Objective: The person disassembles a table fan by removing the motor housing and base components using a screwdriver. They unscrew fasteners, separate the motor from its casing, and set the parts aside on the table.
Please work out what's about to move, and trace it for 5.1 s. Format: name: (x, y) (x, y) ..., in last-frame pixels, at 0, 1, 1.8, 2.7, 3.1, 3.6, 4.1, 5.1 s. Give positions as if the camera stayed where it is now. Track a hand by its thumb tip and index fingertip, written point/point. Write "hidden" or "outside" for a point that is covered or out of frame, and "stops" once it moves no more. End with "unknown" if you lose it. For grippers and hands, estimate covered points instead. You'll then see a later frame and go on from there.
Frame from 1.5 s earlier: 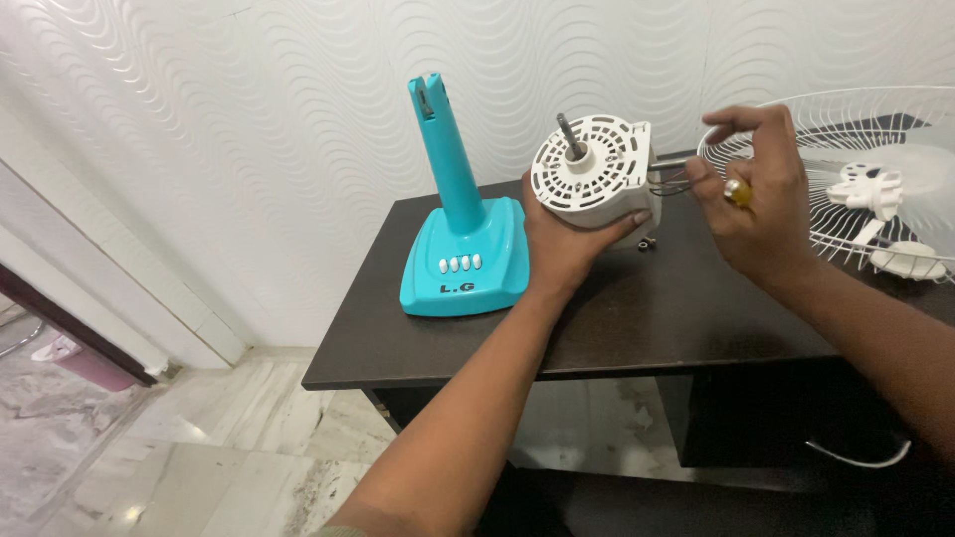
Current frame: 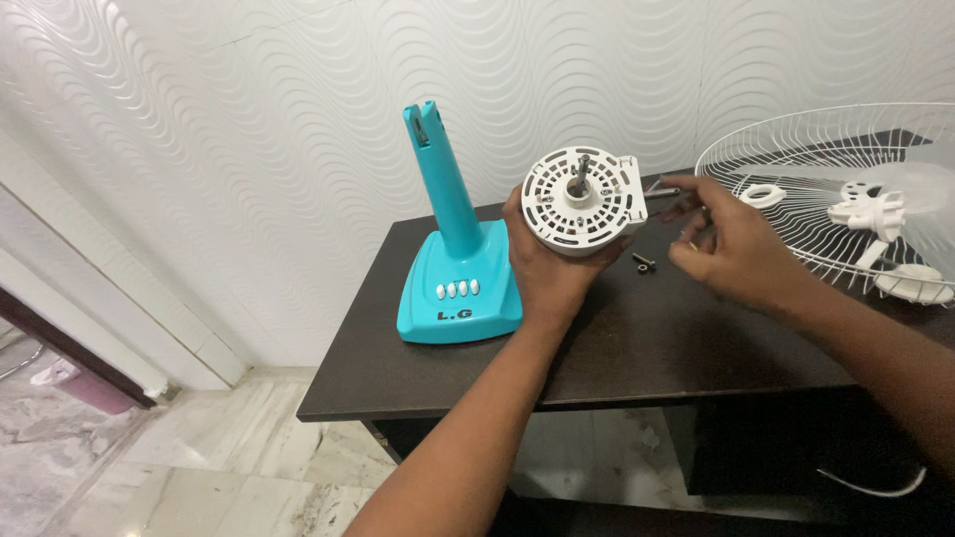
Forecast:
yellow screwdriver: (692, 246) (706, 277) (687, 160) (647, 167) (638, 176) (647, 164) (662, 167) (644, 202)
right hand: (671, 247)/(661, 189) (683, 254)/(698, 242) (696, 176)/(689, 150) (664, 175)/(648, 162) (643, 170)/(649, 156) (669, 174)/(652, 146) (672, 186)/(674, 156) (659, 219)/(633, 198)

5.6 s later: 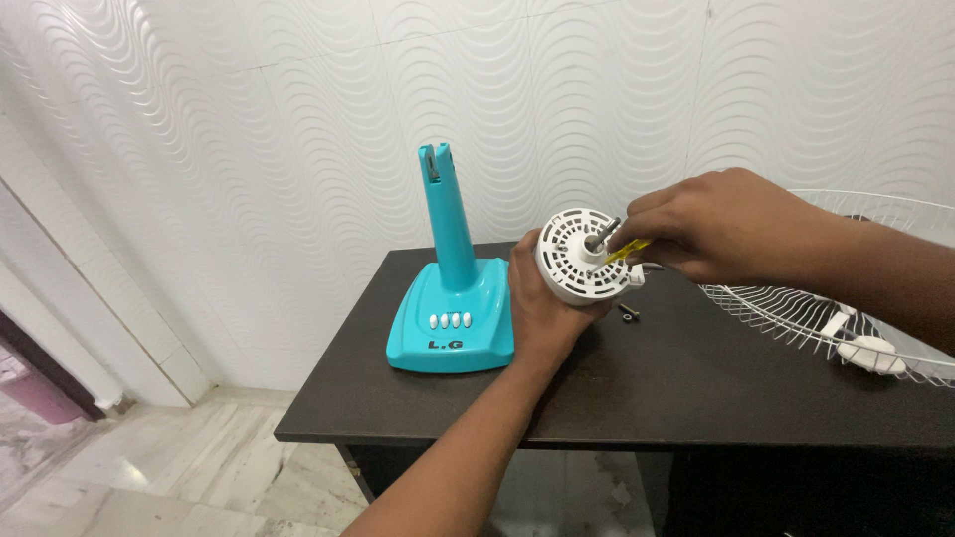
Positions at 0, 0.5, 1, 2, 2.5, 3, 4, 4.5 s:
white fan motor: (585, 257) (586, 257) (590, 258) (588, 255) (577, 251) (568, 242) (595, 269) (593, 266)
yellow screwdriver: (627, 249) (633, 250) (608, 226) (625, 191) (679, 318) stops
left hand: (620, 297)/(548, 230) (624, 295)/(549, 230) (627, 294)/(554, 228) (621, 295)/(546, 228) (623, 284)/(535, 232) (614, 276)/(528, 229) (605, 319)/(583, 233) (627, 326)/(600, 248)
right hand: (640, 271)/(613, 247) (644, 269)/(623, 245) (615, 246)/(604, 215) (623, 206)/(619, 190) (675, 335)/(676, 315) (631, 296)/(656, 255) (610, 287)/(632, 244) (612, 290)/(631, 254)

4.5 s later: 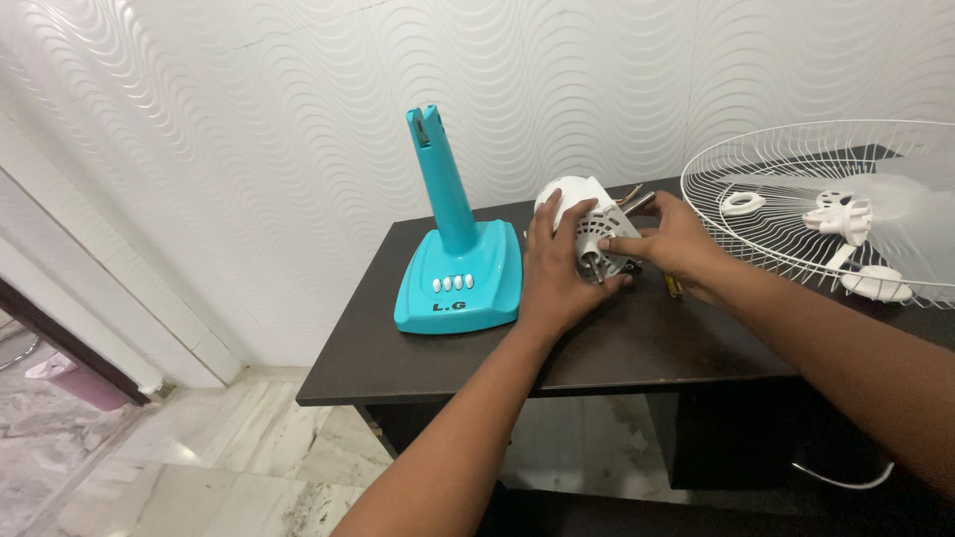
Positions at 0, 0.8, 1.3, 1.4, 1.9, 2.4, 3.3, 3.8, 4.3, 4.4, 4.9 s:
white plastic neck bracket: (840, 218) (838, 223) (706, 170) (683, 174) (664, 151) (656, 162) (634, 195) (640, 199) (641, 203) (634, 198) (624, 191)
left hand: (621, 281)/(588, 204) (612, 264)/(582, 204) (605, 264)/(577, 206) (605, 263)/(577, 205) (611, 262)/(577, 205) (611, 264)/(578, 206) (609, 267)/(582, 204) (626, 268)/(589, 196) (602, 265)/(567, 203) (594, 262)/(558, 202) (588, 260)/(547, 203)
right hand: (606, 246)/(625, 209) (822, 261)/(829, 229) (729, 151)/(699, 167) (703, 159)/(679, 174) (684, 153)/(676, 168) (664, 166)/(669, 175) (634, 205)/(667, 174) (653, 282)/(658, 248) (640, 301)/(641, 252) (637, 301)/(635, 259) (641, 277)/(635, 266)

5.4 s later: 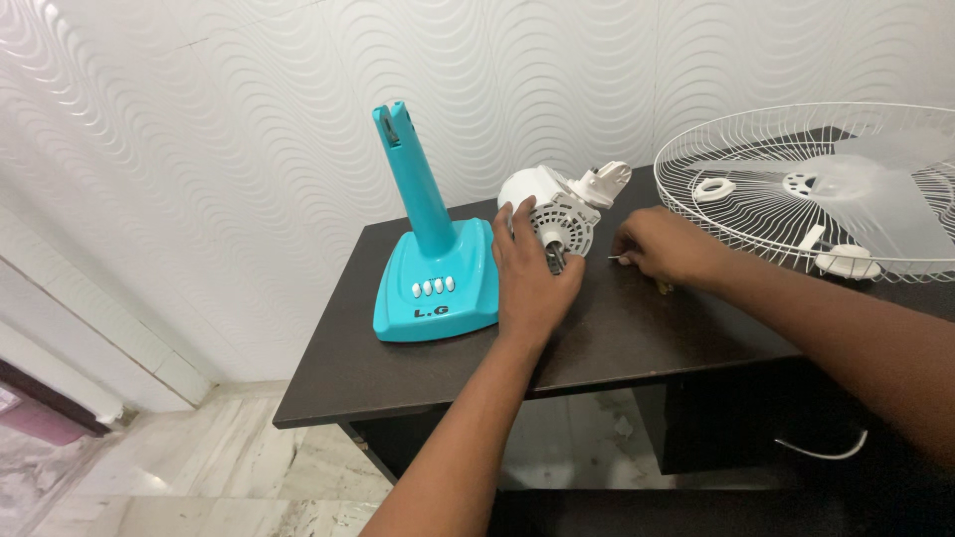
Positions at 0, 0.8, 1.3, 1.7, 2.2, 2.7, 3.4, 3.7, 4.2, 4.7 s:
white fan motor: (546, 213) (555, 212) (575, 210) (580, 208) (591, 209) stops
white plastic neck bracket: (603, 183) (621, 190) (648, 216) (658, 217) stops
metal bolt and nut: (616, 257) (704, 195) hidden hidden hidden hidden hidden hidden hidden hidden
left hand: (569, 256)/(524, 199) (586, 254)/(547, 190) (614, 255)/(594, 184) (628, 259)/(596, 184) (627, 264)/(599, 202) stops
right hand: (631, 260)/(625, 257) (711, 203)/(711, 191) (736, 231)/(726, 226) (739, 230)/(729, 226) (718, 224)/(708, 217) (734, 229)/(722, 223) (754, 226)/(748, 220) (750, 228)/(742, 223) (752, 230)/(744, 227) (759, 229)/(753, 224)

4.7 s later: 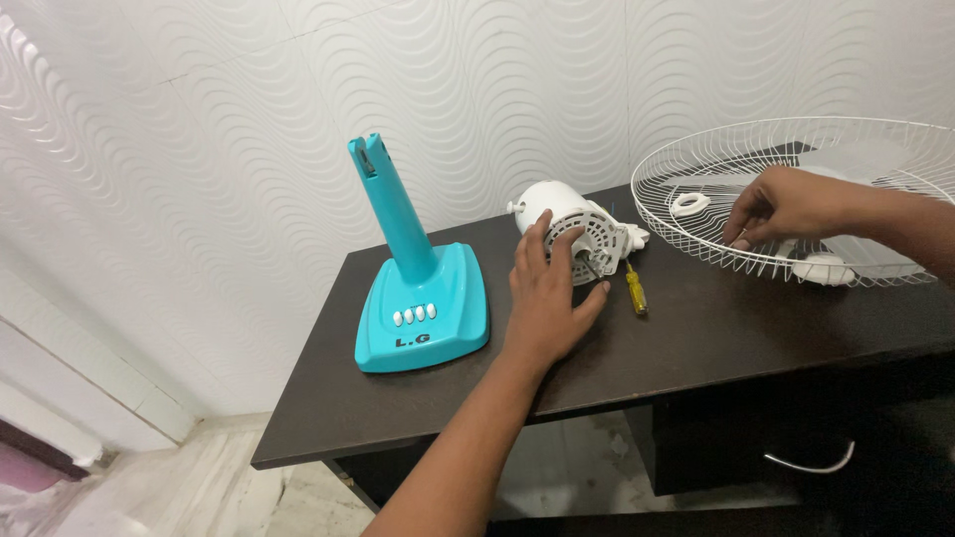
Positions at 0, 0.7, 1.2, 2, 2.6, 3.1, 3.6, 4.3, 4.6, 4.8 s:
white fan motor: (569, 230) (569, 230) (569, 230) (569, 230) (569, 230) (569, 230) (569, 230) (561, 245) stops
white plastic neck bracket: (634, 237) (634, 237) (634, 237) (634, 237) (634, 237) (634, 237) (636, 241) (617, 227) (595, 218) (591, 208)
left hand: (604, 289)/(578, 227) (604, 292)/(578, 231) (604, 292)/(576, 229) (564, 270)/(537, 216) (398, 197)/(347, 162) (419, 207)/(365, 193) (546, 210)/(528, 173) (559, 199)/(565, 192) (546, 199)/(553, 190) (545, 201)/(552, 190)
right hand: (736, 245)/(730, 240) (734, 248)/(727, 245) (737, 246)/(744, 243) (652, 208)/(655, 197) (576, 242)/(572, 205) (612, 229)/(604, 198) (622, 255)/(613, 213) (631, 214)/(637, 188) (607, 207)/(613, 206) (598, 202)/(603, 201)

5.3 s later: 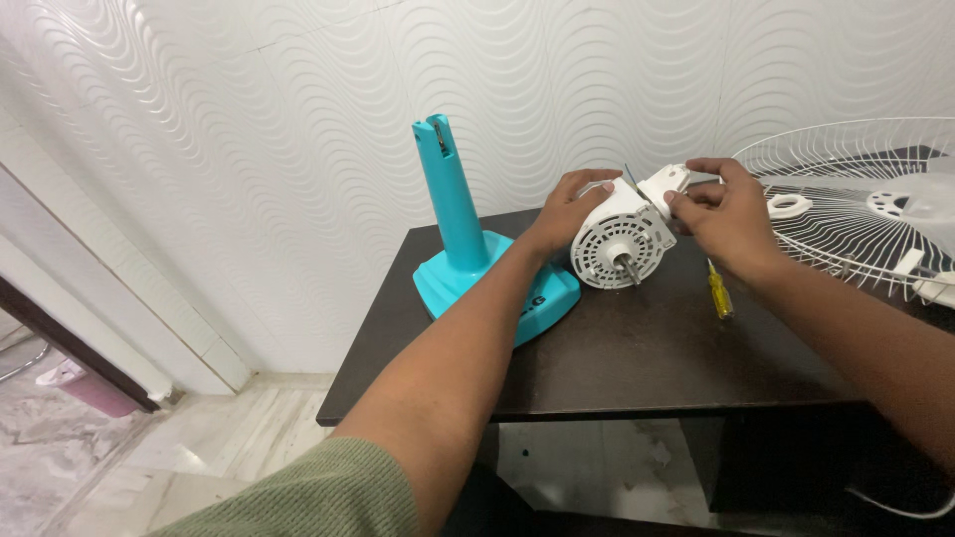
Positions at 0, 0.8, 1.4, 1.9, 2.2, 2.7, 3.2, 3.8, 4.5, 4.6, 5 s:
white plastic neck bracket: (666, 188) (668, 184) (665, 184) (666, 185) (674, 192) (673, 191) (670, 190) (675, 194) (683, 210) (682, 209) (686, 229)
left hand: (610, 185)/(619, 176) (608, 184)/(615, 176) (603, 186)/(609, 178) (600, 187)/(606, 178) (576, 170)/(580, 165) (590, 170)/(579, 145) (441, 190)/(390, 178) (570, 250)/(567, 219) (585, 266)/(592, 216) (578, 265)/(586, 211) (531, 280)/(532, 237)
right hand: (667, 195)/(688, 166) (644, 248)/(658, 196) (641, 251)/(653, 195) (638, 257)/(652, 196) (630, 273)/(660, 197) (621, 297)/(658, 194) (618, 298)/(659, 193) (622, 297)/(660, 194) (623, 295)/(666, 203) (625, 297)/(664, 205) (644, 277)/(682, 210)

